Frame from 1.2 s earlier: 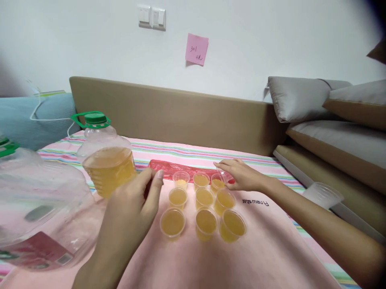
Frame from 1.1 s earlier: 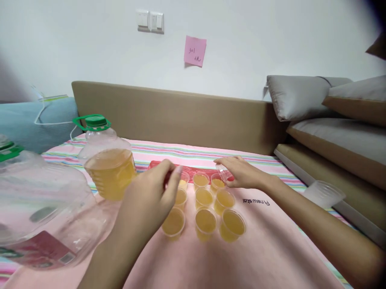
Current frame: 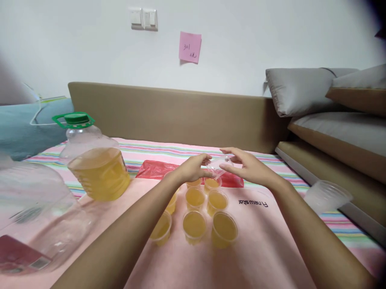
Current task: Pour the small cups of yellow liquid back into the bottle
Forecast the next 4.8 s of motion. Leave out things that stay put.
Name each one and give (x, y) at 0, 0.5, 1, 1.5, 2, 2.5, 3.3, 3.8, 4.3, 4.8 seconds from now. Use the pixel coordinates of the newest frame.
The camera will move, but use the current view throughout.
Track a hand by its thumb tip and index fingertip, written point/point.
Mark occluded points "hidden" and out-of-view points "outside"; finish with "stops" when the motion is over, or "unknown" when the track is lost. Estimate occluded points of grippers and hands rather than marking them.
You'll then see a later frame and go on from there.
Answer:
left hand: (216, 174)/(214, 160) (212, 172)/(213, 157) (211, 174)/(211, 159) (203, 175)/(204, 159) (129, 179)/(130, 181) (135, 186)/(137, 191) (131, 186)/(134, 192) (129, 186)/(132, 194) stops
right hand: (221, 166)/(217, 151) (220, 160)/(223, 153) (220, 163)/(221, 152) (223, 164)/(224, 147) (221, 169)/(222, 149) (221, 172)/(221, 160) (223, 175)/(223, 159) stops

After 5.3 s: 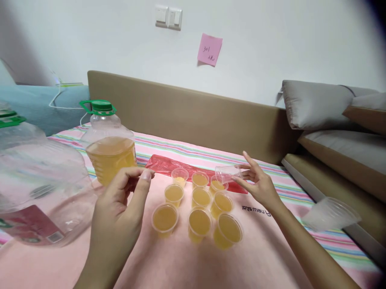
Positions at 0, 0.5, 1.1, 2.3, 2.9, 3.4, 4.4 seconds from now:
small clear plastic cup: (227, 173) (226, 173) (224, 173) (233, 167) (225, 173) (229, 166) (236, 163)
right hand: (234, 177)/(235, 162) (233, 177)/(234, 161) (231, 178)/(232, 161) (245, 165)/(241, 161) (236, 170)/(235, 156) (236, 170)/(235, 154) (243, 164)/(247, 165)

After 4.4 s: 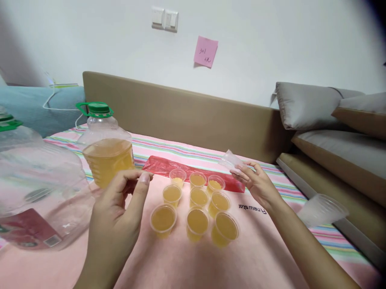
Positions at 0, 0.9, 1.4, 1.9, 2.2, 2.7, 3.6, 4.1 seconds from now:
small clear plastic cup: (232, 163) (361, 172) (343, 196) (330, 203) (322, 207) stops
right hand: (239, 164)/(243, 164) (349, 169)/(356, 170) (339, 193)/(351, 200) unknown

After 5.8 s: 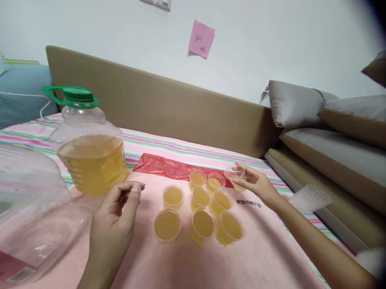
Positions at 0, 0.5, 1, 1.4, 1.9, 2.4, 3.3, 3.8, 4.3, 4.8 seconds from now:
small clear plastic cup: (236, 177) (228, 176) (228, 175) (229, 176) (228, 176) (227, 177) (228, 172) (237, 172) (235, 174) (236, 170)
left hand: (138, 187)/(139, 192) (125, 186)/(126, 193) (124, 187)/(126, 192) (124, 187)/(125, 193) (123, 187)/(125, 193) (124, 187)/(125, 192) (118, 185)/(120, 191) (133, 198)/(131, 200) (128, 199)/(127, 201) (129, 198)/(128, 201)
right hand: (234, 179)/(234, 162) (226, 180)/(226, 163) (225, 183)/(223, 163) (225, 183)/(222, 164) (225, 184)/(220, 164) (224, 183)/(219, 164) (222, 177)/(217, 162) (227, 176)/(224, 160) (228, 173)/(226, 158) (231, 168)/(233, 154)

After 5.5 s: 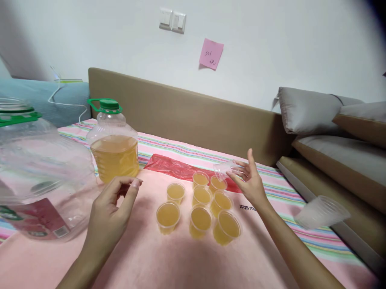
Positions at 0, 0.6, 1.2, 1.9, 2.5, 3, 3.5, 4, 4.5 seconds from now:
small clear plastic cup: (226, 170) (226, 171) (225, 171) (225, 171) (226, 170) (227, 171) (235, 177) (235, 191) (238, 189)
right hand: (229, 172)/(244, 151) (228, 173)/(239, 153) (228, 173)/(241, 153) (228, 174)/(233, 158) (229, 173)/(236, 158) (229, 173)/(236, 158) (245, 177)/(255, 161) (241, 195)/(253, 173) (241, 195)/(253, 173)

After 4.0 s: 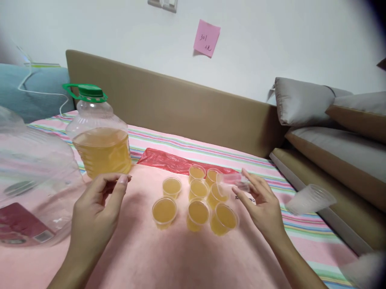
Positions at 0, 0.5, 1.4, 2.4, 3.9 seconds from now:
small clear plastic cup: (232, 184) (234, 182) (239, 179) (243, 178) (233, 182)
right hand: (238, 187)/(250, 166) (238, 188)/(250, 166) (244, 185)/(252, 167) (248, 184)/(257, 166) (238, 187)/(251, 165)

